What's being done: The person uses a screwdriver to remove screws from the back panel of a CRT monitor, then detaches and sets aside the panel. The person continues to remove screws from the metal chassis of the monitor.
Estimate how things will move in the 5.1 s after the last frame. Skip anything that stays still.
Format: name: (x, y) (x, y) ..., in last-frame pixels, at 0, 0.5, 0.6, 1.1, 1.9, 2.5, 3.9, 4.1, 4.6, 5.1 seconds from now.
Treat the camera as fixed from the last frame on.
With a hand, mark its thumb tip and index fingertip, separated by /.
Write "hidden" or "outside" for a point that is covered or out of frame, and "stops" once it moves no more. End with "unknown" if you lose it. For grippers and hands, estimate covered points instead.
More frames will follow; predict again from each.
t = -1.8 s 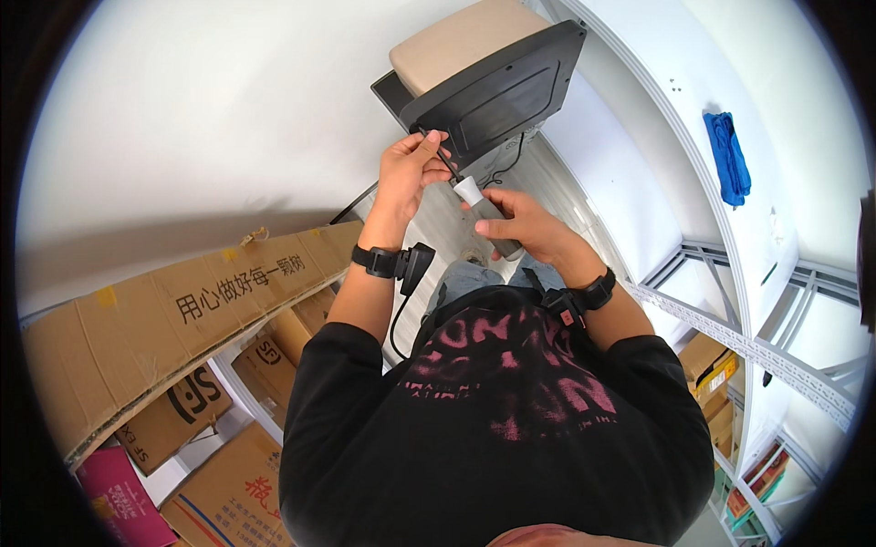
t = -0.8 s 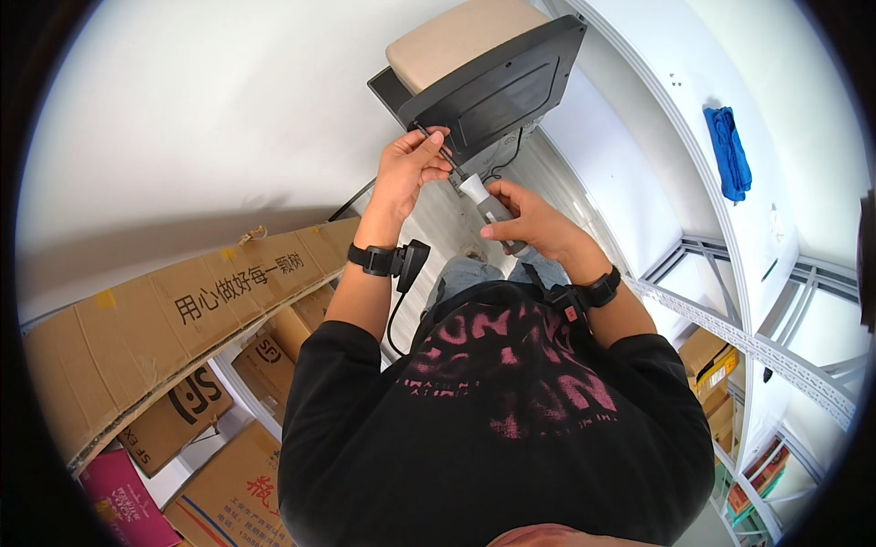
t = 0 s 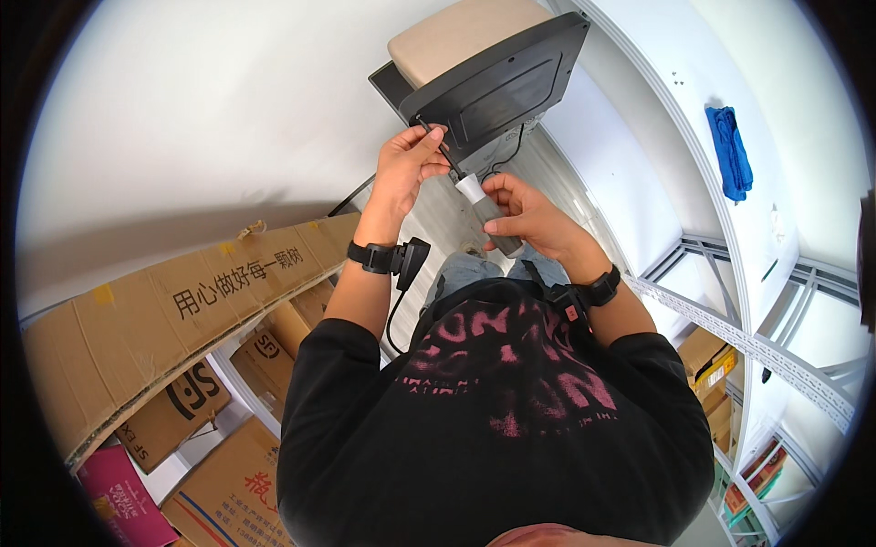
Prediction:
grey-handled screwdriver: (472, 190) (484, 199) (497, 204) (639, 200) (695, 197) (690, 176) (480, 213) (475, 209) stops
small screw: (420, 122) (424, 127) (436, 134) (633, 118) (681, 113) (704, 112) hidden hidden hidden hidden
left hand: (437, 129)/(445, 131) (426, 130)/(447, 130) (430, 130)/(454, 132) (614, 111)/(623, 119) (691, 115)/(693, 111) (628, 125)/(633, 118) (438, 172)/(426, 163) (436, 171)/(429, 165) stops
right hand: (488, 226)/(480, 192) (503, 235)/(493, 201) (516, 240)/(505, 205) (649, 234)/(640, 204) (701, 223)/(696, 202) (702, 205)/(688, 182) (496, 231)/(488, 221) (489, 226)/(481, 216) (489, 224)/(481, 214) (477, 232)/(478, 215)

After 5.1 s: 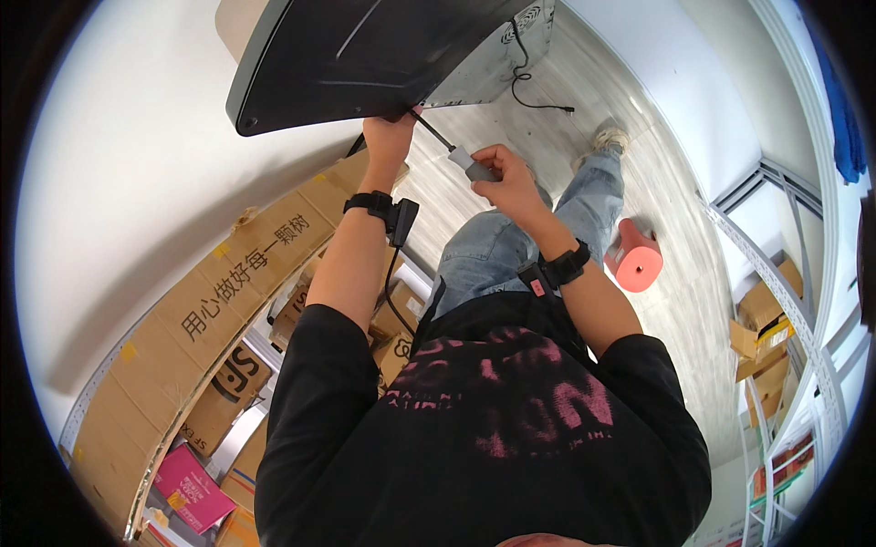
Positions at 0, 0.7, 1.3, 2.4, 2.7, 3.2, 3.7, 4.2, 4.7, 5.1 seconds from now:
left hand: (419, 110)/(409, 101) (418, 108)/(409, 104) (415, 112)/(410, 104) (419, 108)/(406, 101) (421, 107)/(408, 101) (418, 112)/(407, 105) (416, 112)/(407, 105) (415, 112)/(404, 107) (416, 118)/(428, 112) (418, 116)/(426, 108)

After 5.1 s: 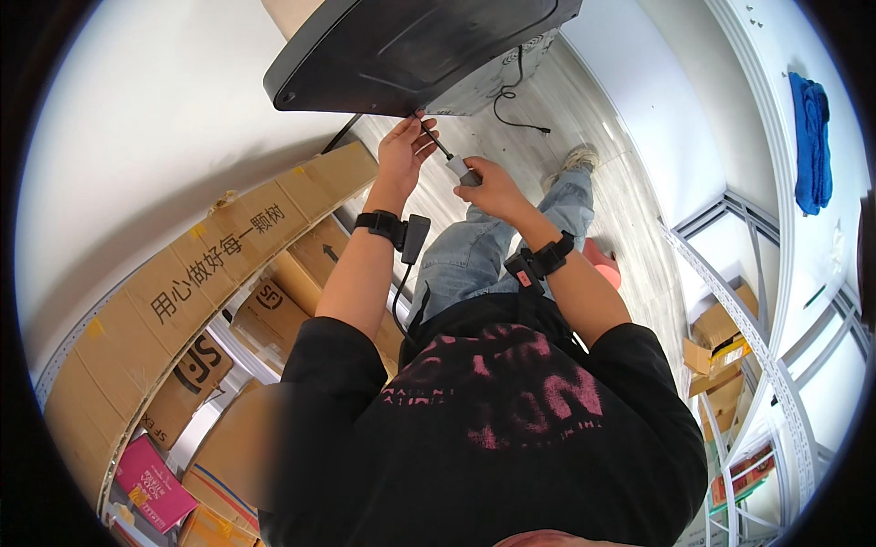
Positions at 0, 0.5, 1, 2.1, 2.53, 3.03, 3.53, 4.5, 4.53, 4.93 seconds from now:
grey-handled screwdriver: (456, 164) (453, 165) (457, 163) (467, 169) (484, 172) (661, 175) (719, 207) (623, 149) (606, 149) (465, 165)
small screw: hidden (419, 116) (418, 116) (419, 119) (432, 122) (661, 91) (715, 80) (780, 75) (780, 75) hidden
right hand: (457, 190)/(462, 169) (464, 197)/(465, 168) (464, 192)/(468, 167) (479, 199)/(482, 173) (498, 199)/(498, 170) (662, 218)/(660, 187) (715, 240)/(714, 218) (637, 185)/(629, 154) (620, 184)/(612, 151) (490, 194)/(482, 169)

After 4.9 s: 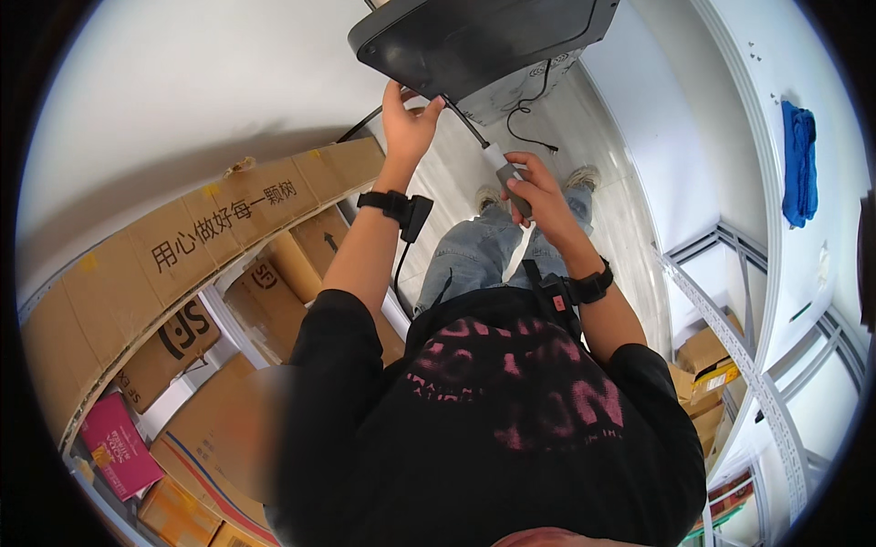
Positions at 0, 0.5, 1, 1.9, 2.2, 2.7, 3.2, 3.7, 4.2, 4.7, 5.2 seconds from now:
grey-handled screwdriver: (491, 153) (467, 149) stops
right hand: (512, 181)/(505, 160) (484, 176)/(479, 157) (486, 174)/(480, 156) (474, 172)/(475, 156) (473, 173)/(475, 155) (468, 180)/(477, 158) (473, 178)/(478, 157) (472, 178)/(477, 158) (474, 180)/(478, 159) (475, 180)/(479, 160) (479, 175)/(477, 159)

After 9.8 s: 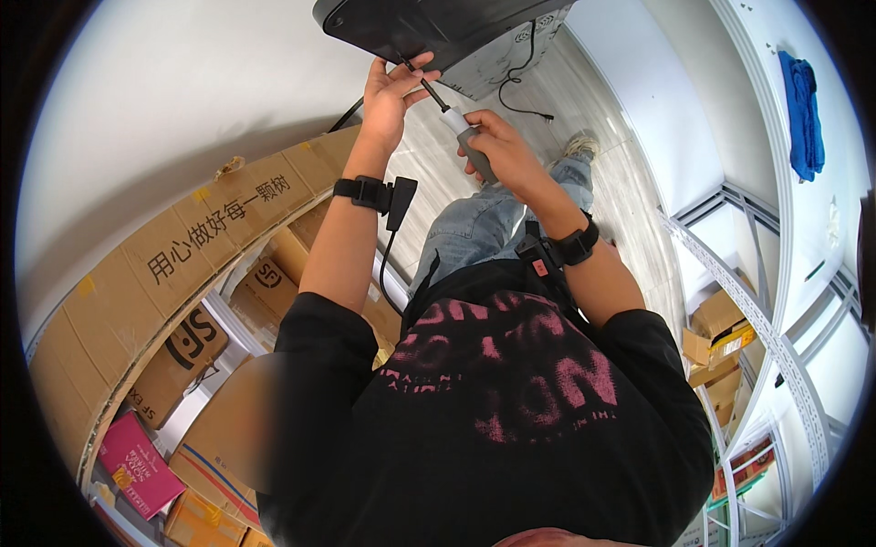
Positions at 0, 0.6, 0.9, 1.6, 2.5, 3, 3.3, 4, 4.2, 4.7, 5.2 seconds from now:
grey-handled screwdriver: (453, 119) (451, 117) (446, 120) (447, 118) (451, 120) (457, 121) (557, 103) outside outside outside outside
black monitor back panel: (437, 19) (437, 19) (437, 19) (437, 19) (437, 19) (437, 19) (462, 4) outside outside outside (504, 6)
left hand: (417, 71)/(408, 51) (418, 70)/(408, 53) (420, 72)/(407, 50) (417, 63)/(408, 50) (419, 62)/(407, 50) (412, 63)/(407, 53) (408, 56)/(407, 57) (401, 59)/(401, 72) (399, 64)/(396, 73) (413, 59)/(399, 74) (420, 61)/(401, 65)
right hand: (471, 139)/(461, 124) (474, 131)/(459, 123) (450, 148)/(449, 136) (455, 143)/(449, 123) (453, 150)/(456, 123) (462, 150)/(463, 122) (524, 116)/(536, 119) outside outside outside outside

